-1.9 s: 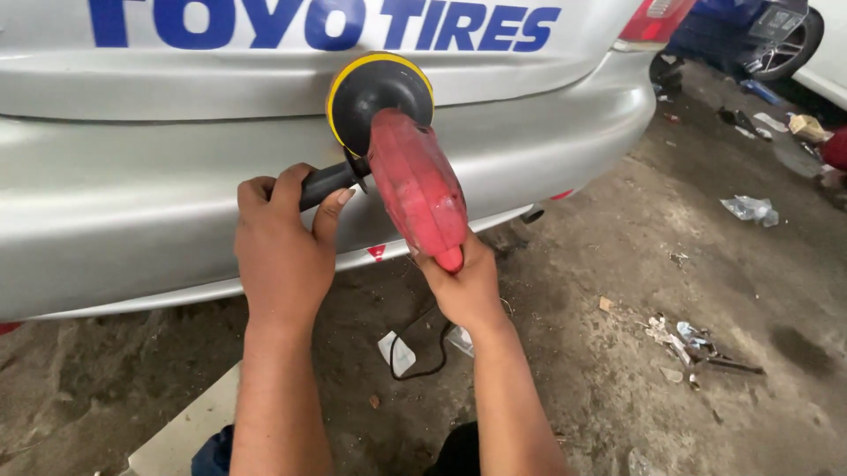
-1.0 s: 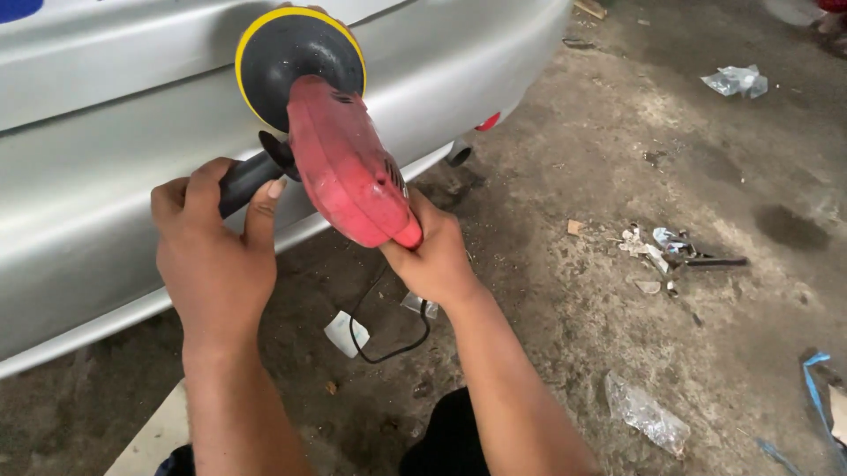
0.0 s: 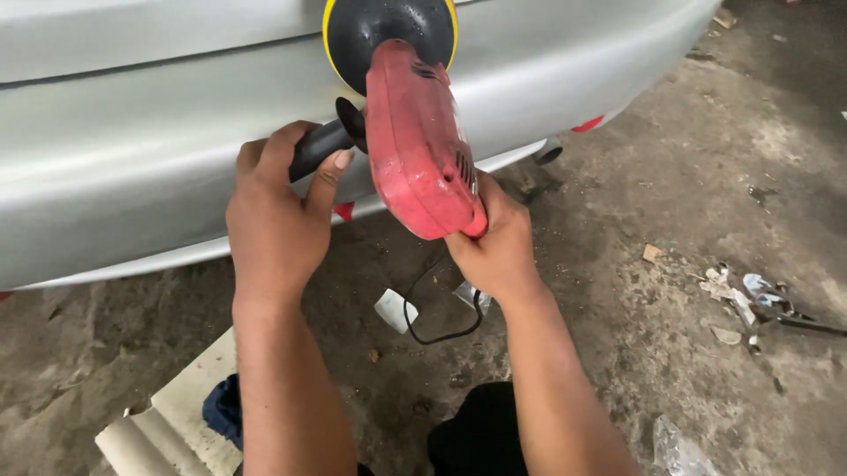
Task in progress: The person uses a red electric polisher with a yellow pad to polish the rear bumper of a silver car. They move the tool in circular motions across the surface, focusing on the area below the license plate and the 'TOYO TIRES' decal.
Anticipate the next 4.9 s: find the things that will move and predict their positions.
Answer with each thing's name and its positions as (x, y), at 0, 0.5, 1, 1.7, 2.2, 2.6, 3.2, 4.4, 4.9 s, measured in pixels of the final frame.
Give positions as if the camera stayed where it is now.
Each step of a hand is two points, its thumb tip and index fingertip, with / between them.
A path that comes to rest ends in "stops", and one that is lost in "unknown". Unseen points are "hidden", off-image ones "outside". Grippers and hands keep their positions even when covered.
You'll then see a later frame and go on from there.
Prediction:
red electric polisher with yellow pad: (408, 112) (281, 149) (327, 156) (447, 123) (294, 144) (186, 139) (372, 104) (208, 125) (387, 101)
left hand: (340, 156)/(313, 131) (215, 194)/(187, 161) (262, 198)/(250, 156) (329, 163)/(303, 125) (187, 179)/(167, 160) (83, 192)/(61, 170) (254, 173)/(237, 139) (94, 189)/(55, 153) (287, 159)/(263, 129)
right hand: (450, 213)/(454, 195) (357, 242)/(354, 189) (375, 237)/(379, 194) (445, 197)/(470, 168) (344, 226)/(358, 225) (252, 228)/(271, 208) (402, 212)/(433, 230) (300, 222)/(312, 254) (452, 178)/(440, 221)

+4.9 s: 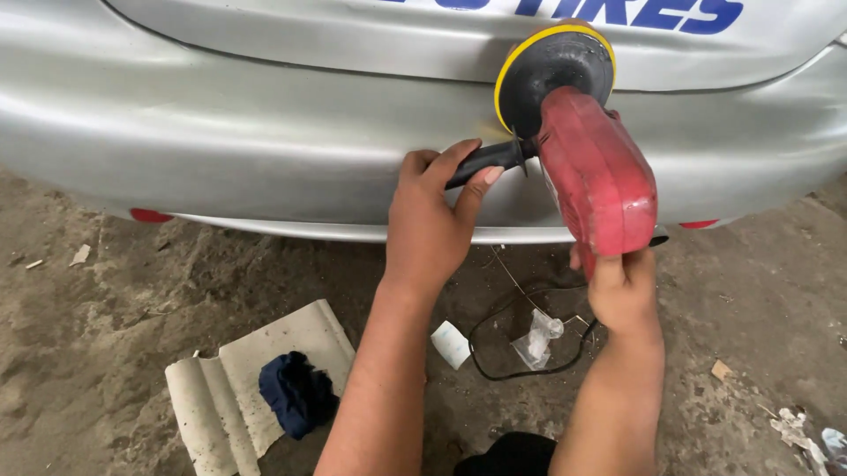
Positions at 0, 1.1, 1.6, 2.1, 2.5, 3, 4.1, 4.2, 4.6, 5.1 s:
red electric polisher with yellow pad: (582, 148) (511, 135) (534, 138) (611, 155) (654, 159) (729, 142) (708, 129) (745, 126) (773, 121) (769, 119)
left hand: (490, 171)/(474, 143) (427, 158)/(413, 121) (448, 163)/(436, 127) (542, 181)/(522, 154) (611, 173)/(548, 178) (703, 146)/(634, 157) (663, 106)/(606, 155) (699, 99)/(634, 152) (722, 85)/(657, 146) (706, 87)/(653, 143)
right hand: (608, 229)/(572, 264) (529, 229)/(512, 265) (566, 226)/(548, 255) (647, 225)/(615, 245) (700, 223)/(655, 231) (756, 210)/(720, 248) (747, 199)/(703, 240) (779, 198)/(722, 241) (816, 188)/(742, 233) (803, 192)/(730, 229)

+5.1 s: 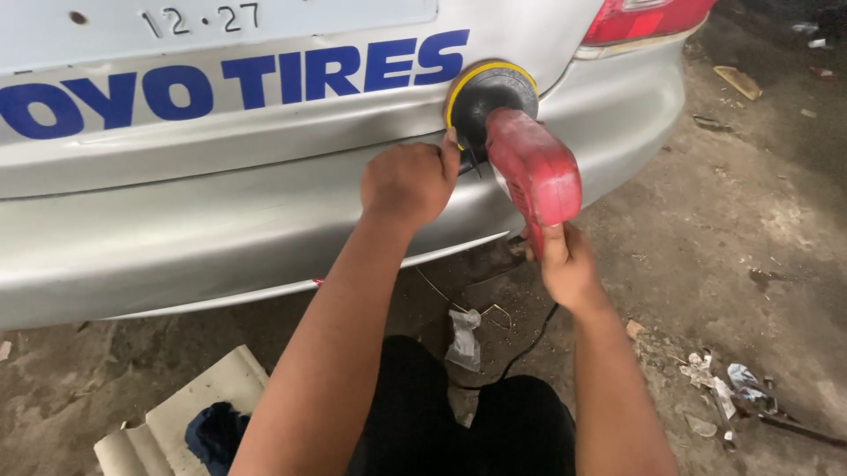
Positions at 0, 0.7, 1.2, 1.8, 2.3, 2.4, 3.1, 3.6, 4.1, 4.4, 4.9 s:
red electric polisher with yellow pad: (519, 151) (448, 171) (413, 174) (402, 176) (329, 196) (320, 198) (313, 201) (315, 202) (348, 197) (345, 198) (309, 205)
left hand: (446, 139)/(434, 185) (371, 164)/(364, 213) (335, 170)/(334, 217) (326, 177)/(328, 220) (248, 204)/(261, 257) (239, 209)/(253, 261) (230, 214)/(248, 269) (235, 214)/(250, 269) (263, 212)/(278, 258) (258, 212)/(277, 256) (222, 222)/(244, 272)
right hand: (558, 211)/(526, 244) (489, 230)/(474, 272) (453, 234)/(450, 272) (443, 235)/(443, 274) (376, 251)/(390, 288) (367, 253)/(383, 289) (355, 252)/(376, 282) (359, 251)/(379, 286) (396, 251)/(410, 286) (392, 252)/(406, 286) (356, 255)/(381, 292)

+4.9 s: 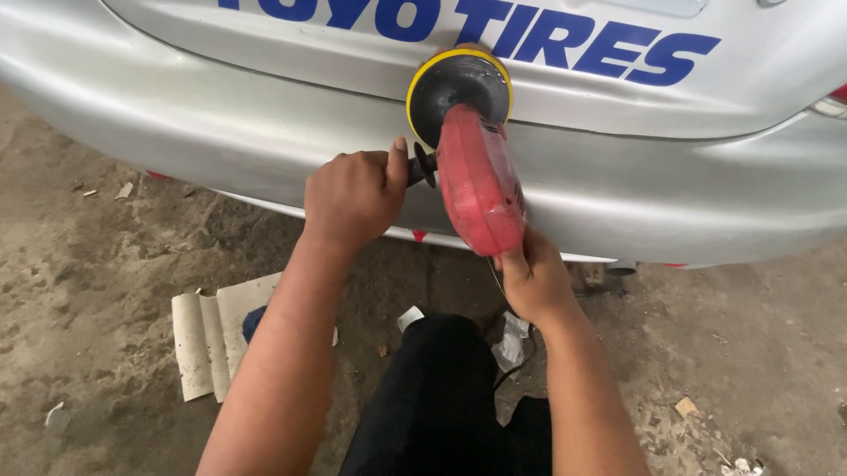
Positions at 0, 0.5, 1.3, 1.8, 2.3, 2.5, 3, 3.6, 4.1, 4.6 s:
red electric polisher with yellow pad: (474, 159) (426, 154) (532, 168) (642, 179) (734, 196) (736, 198) (708, 185) (677, 183) (652, 180) (709, 178)
left hand: (394, 145)/(385, 199) (351, 145)/(342, 207) (455, 150)/(436, 202) (562, 149)/(531, 195) (659, 151)/(616, 195) (663, 150)/(616, 192) (645, 144)/(593, 183) (612, 145)/(565, 186) (584, 140)/(539, 182) (649, 132)/(591, 165)
right hand: (502, 224)/(498, 267) (463, 211)/(461, 250) (559, 236)/(545, 279) (661, 259)/(618, 291) (749, 272)/(672, 291) (748, 272)/(674, 293) (718, 262)/(654, 293) (694, 258)/(637, 291) (665, 257)/(620, 292) (707, 258)/(648, 281)

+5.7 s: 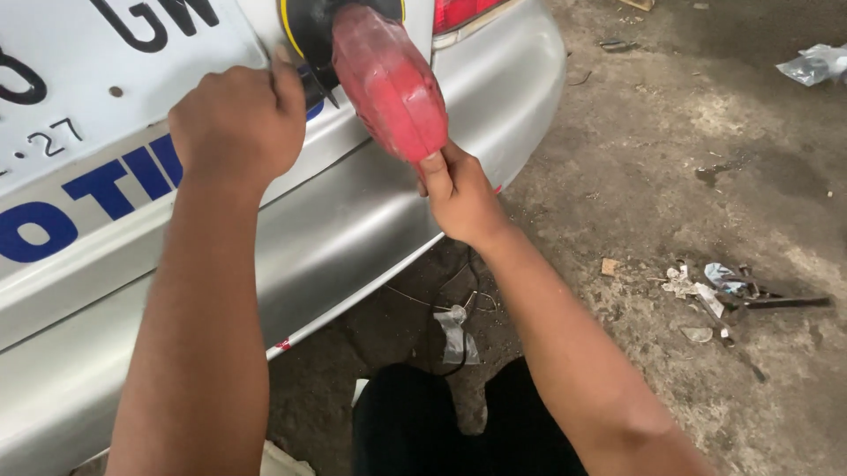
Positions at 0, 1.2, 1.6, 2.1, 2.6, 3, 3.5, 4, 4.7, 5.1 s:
red electric polisher with yellow pad: (377, 66) (421, 148) (458, 133) (496, 121) (532, 110) (560, 98) (546, 104) (478, 144) (521, 107) (562, 97)
left hand: (278, 58)/(273, 126) (352, 147)/(341, 195) (395, 128)/(374, 175) (446, 106)/(420, 150) (487, 82)/(457, 123) (512, 65)/(478, 107) (505, 69)/(471, 107) (436, 126)/(401, 171) (481, 84)/(441, 122) (525, 62)/(484, 96)
right hand: (428, 147)/(425, 179) (469, 208)/(457, 239) (488, 194)/(467, 219) (517, 181)/(484, 202) (543, 164)/(498, 182) (565, 151)/(517, 170) (551, 157)/(502, 175) (494, 199)/(453, 215) (533, 171)/(492, 186) (568, 151)/(518, 166)

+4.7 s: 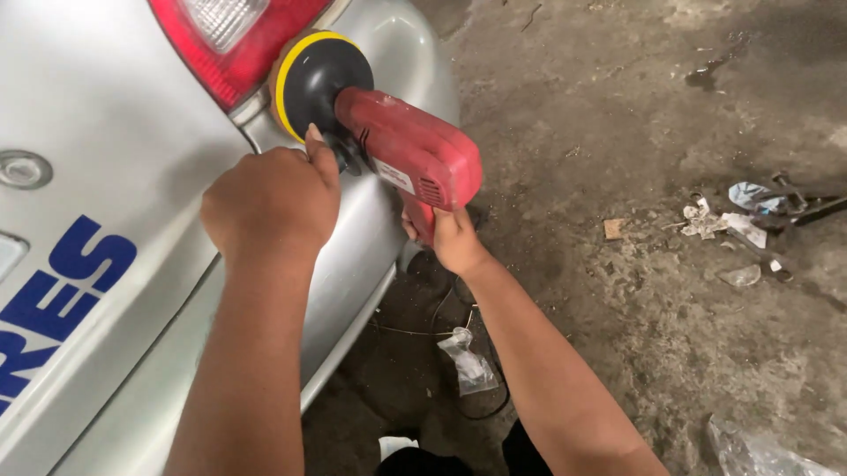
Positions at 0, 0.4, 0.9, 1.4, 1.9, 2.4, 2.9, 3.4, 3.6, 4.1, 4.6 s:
red electric polisher with yellow pad: (386, 135) (433, 102) (429, 171) (447, 203) (475, 248) (465, 248) (398, 238) (312, 213) (315, 214) (245, 285) (183, 376)
left hand: (305, 142)/(298, 191) (352, 93)/(340, 140) (350, 178)/(349, 225) (367, 209)/(362, 255) (423, 241)/(405, 279) (400, 246)/(387, 293) (293, 258)/(301, 314) (223, 248)/(255, 281) (229, 265)/(258, 291) (176, 354)/(230, 376) (121, 451)/(198, 434)
right hand: (439, 195)/(406, 223) (471, 156)/(429, 189) (463, 224)/(432, 245) (477, 250)/(437, 268) (491, 291)/(454, 299) (487, 299)/(444, 300) (448, 288)/(427, 274) (386, 275)/(382, 253) (405, 274)/(394, 251) (359, 310)/(353, 282) (299, 393)/(273, 359)

